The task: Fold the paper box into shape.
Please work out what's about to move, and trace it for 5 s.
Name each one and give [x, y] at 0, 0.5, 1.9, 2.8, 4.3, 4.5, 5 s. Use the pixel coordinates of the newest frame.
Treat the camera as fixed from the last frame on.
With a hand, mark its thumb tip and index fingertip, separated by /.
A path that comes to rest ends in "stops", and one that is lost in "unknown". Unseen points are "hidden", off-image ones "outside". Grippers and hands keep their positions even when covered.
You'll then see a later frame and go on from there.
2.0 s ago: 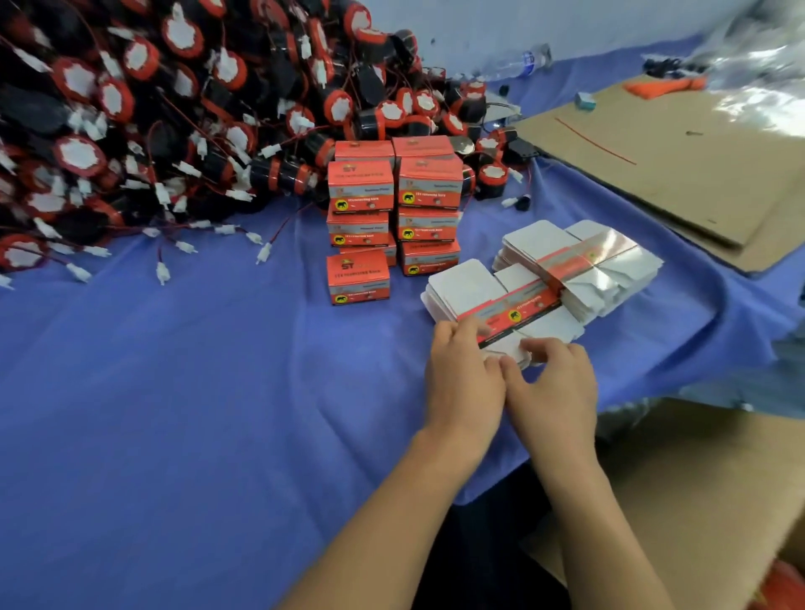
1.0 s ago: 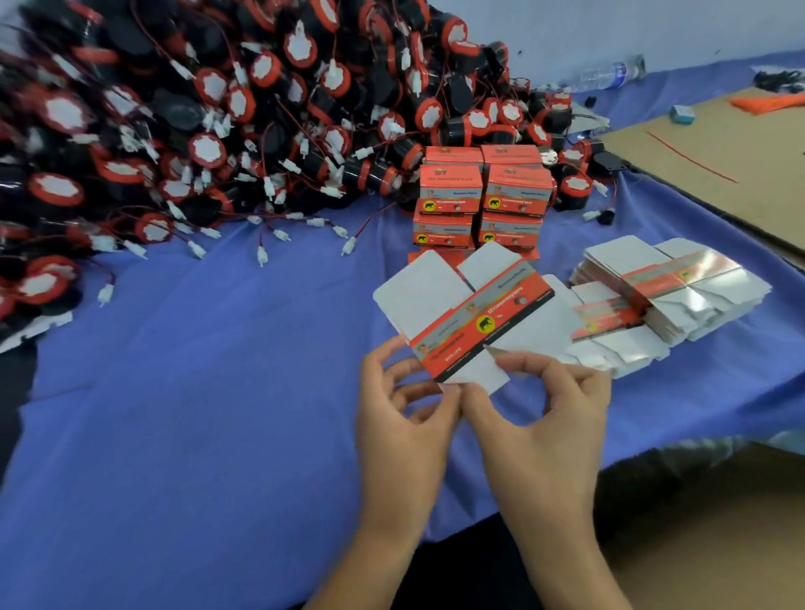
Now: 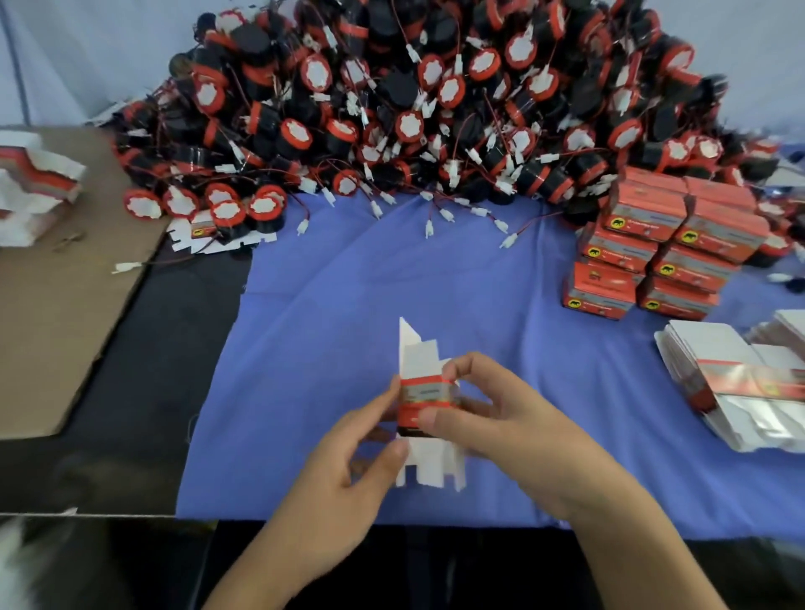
red and white paper box: [426, 405] [442, 388] [400, 421] [429, 454] [414, 416] [408, 420] [440, 407]
left hand: [404, 440]/[404, 380] [429, 437]/[389, 348] [397, 395]/[406, 334] [393, 411]/[430, 359] [383, 399]/[383, 362] [379, 395]/[375, 363] [425, 427]/[378, 348]
right hand: [416, 422]/[427, 392] [474, 353]/[434, 356] [468, 377]/[424, 385] [461, 452]/[422, 391] [454, 433]/[450, 422] [453, 462]/[441, 390] [463, 424]/[487, 359]

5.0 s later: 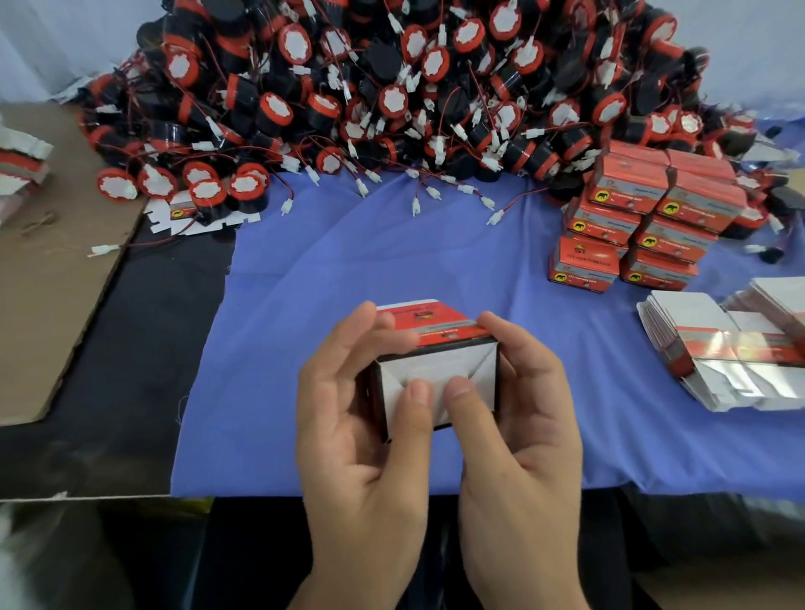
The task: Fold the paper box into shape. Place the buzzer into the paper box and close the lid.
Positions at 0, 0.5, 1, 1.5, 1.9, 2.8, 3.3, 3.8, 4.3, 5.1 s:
red and white paper box: [434, 365] [436, 369] [474, 354] [429, 347] [425, 382] hidden hidden [425, 371] [425, 371] [413, 364]
black and red wired buzzer: [328, 161] [328, 161] [328, 161] [328, 161] [328, 161] [331, 148] [328, 164] [397, 238] [431, 342] [405, 365]
left hand: [418, 391]/[371, 312] [413, 380]/[376, 331] [393, 355]/[423, 329] [431, 402]/[401, 336] [414, 447]/[397, 358] [329, 169]/[326, 154] [350, 161]/[327, 153] [406, 283]/[409, 212] [397, 368]/[443, 331] [377, 437]/[438, 382]
right hand: [455, 387]/[478, 323] [439, 394]/[516, 318] [414, 406]/[534, 290] [452, 387]/[491, 306] [438, 443]/[452, 366] [333, 166]/[326, 156] [355, 188]/[343, 182] [467, 178]/[451, 187] [467, 290]/[472, 292] [416, 334]/[426, 328]

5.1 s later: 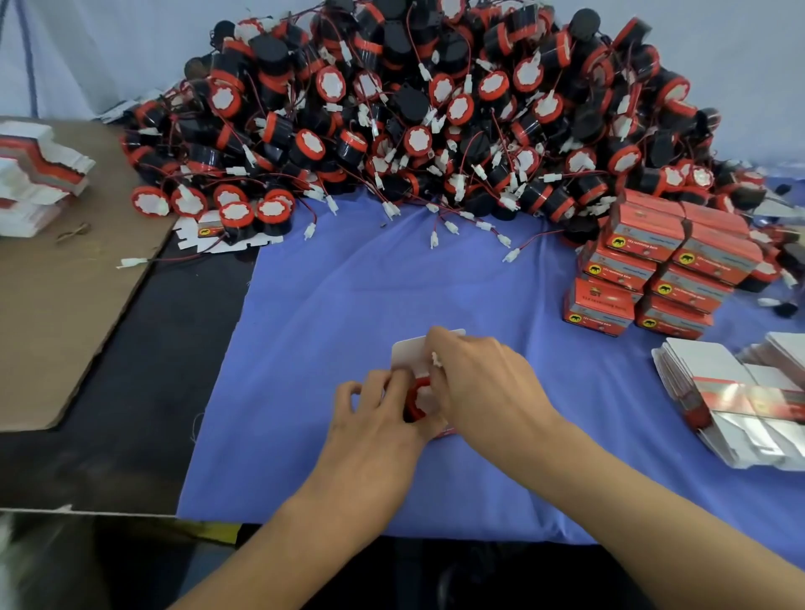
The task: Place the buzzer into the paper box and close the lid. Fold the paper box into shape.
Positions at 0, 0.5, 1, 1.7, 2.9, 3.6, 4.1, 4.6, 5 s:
red and white paper box: [425, 396] [423, 385] [417, 399] [426, 400] [423, 403] [448, 398] [618, 278] stops
black and red wired buzzer: [421, 397] [402, 396] [410, 406] [428, 400] hidden hidden hidden hidden hidden
left hand: [386, 469]/[451, 417] [406, 424]/[431, 418] [390, 427]/[397, 423] [408, 412]/[413, 408] [408, 421]/[411, 399] [420, 420]/[411, 381] [583, 301]/[606, 269] [617, 299]/[620, 283] [710, 423]/[700, 393]
right hand: [433, 367]/[444, 361] [414, 388]/[403, 391] [400, 400]/[395, 396] [454, 384]/[457, 349] [453, 423]/[432, 389] [475, 448]/[483, 390] [622, 319]/[651, 278] [679, 361]/[711, 322] [733, 429]/[756, 428]

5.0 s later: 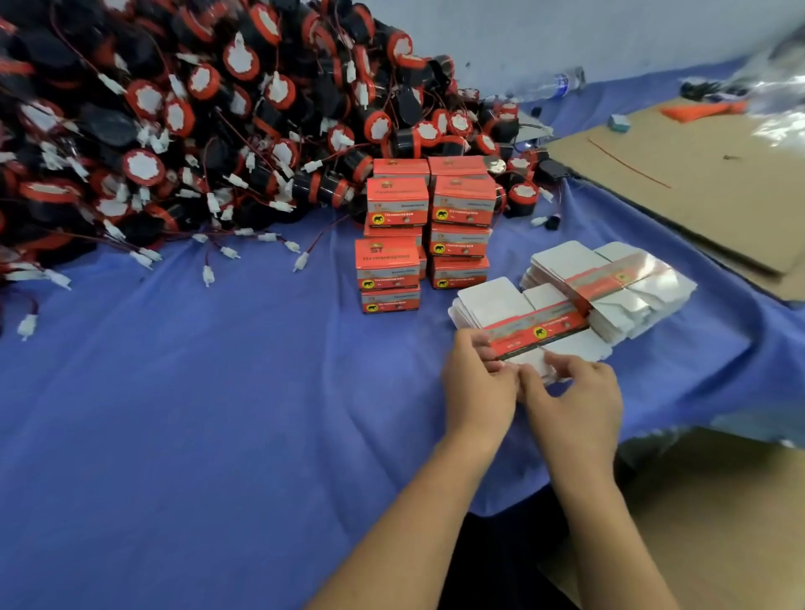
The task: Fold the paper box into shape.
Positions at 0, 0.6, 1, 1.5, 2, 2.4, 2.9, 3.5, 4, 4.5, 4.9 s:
red and white paper box: [531, 330] [461, 328] [280, 417] [166, 470] [112, 534] [84, 591] [95, 584] [41, 606] outside [44, 593] [53, 587]
left hand: [507, 367]/[492, 342] [422, 378]/[401, 333] [229, 485]/[196, 436] outside/[89, 489] outside/[28, 531] outside outside outside outside outside outside
right hand: [525, 365]/[545, 353] [463, 371]/[479, 348] [286, 461]/[273, 391] [138, 519]/[156, 452] [47, 533]/[87, 426] [108, 590]/[102, 543] [117, 586]/[95, 567] outside/[121, 522] outside/[81, 580] [92, 606]/[67, 572] outside/[139, 460]

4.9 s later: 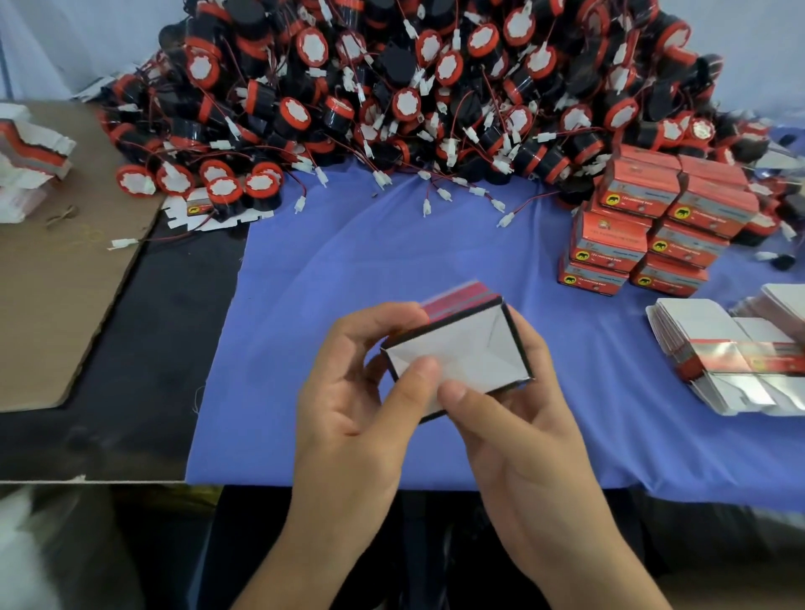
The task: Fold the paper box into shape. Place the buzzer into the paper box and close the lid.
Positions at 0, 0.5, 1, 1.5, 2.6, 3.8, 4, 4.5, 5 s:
red and white paper box: [455, 350] [452, 338] [433, 364] [438, 369] [438, 369] [438, 369] [438, 369] [424, 365] [415, 356]
black and red wired buzzer: [391, 153] [391, 153] [391, 153] [391, 153] [382, 151] [446, 326] [429, 355] [411, 364] [403, 366]
left hand: [440, 365]/[426, 319] [465, 392]/[443, 313] [402, 405]/[407, 351] [373, 386]/[362, 337] [383, 162]/[381, 150] [453, 365]/[444, 312] [417, 381]/[431, 346] [399, 414]/[410, 380] [402, 408]/[430, 350]
right hand: [439, 395]/[484, 302] [427, 407]/[470, 270] [451, 401]/[455, 385] [529, 360]/[507, 345] [389, 166]/[388, 145] [524, 244]/[533, 244] [475, 298]/[483, 304] [451, 330]/[437, 327] [425, 342]/[395, 347]

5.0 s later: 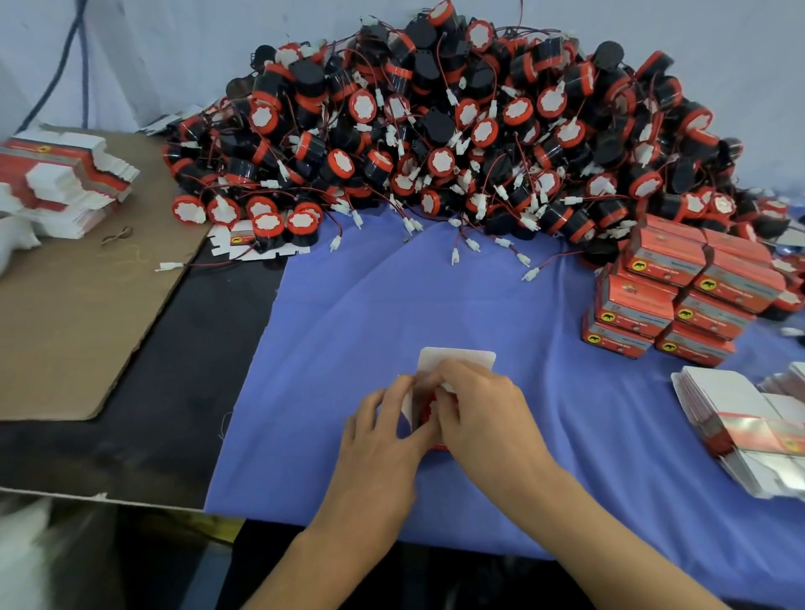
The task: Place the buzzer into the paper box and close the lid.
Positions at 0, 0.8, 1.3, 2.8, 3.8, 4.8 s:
red and white paper box: [440, 402] [442, 398] [443, 396] [448, 420] [445, 414] [440, 417]
left hand: [423, 455]/[456, 398] [421, 452]/[433, 393] [417, 444]/[420, 395] [437, 440]/[437, 404] [430, 424]/[434, 400] [404, 459]/[424, 423]
right hand: [452, 390]/[423, 392] [420, 402]/[423, 412] [431, 411]/[422, 416] [478, 449]/[461, 395] [471, 429]/[459, 399] [487, 489]/[467, 418]

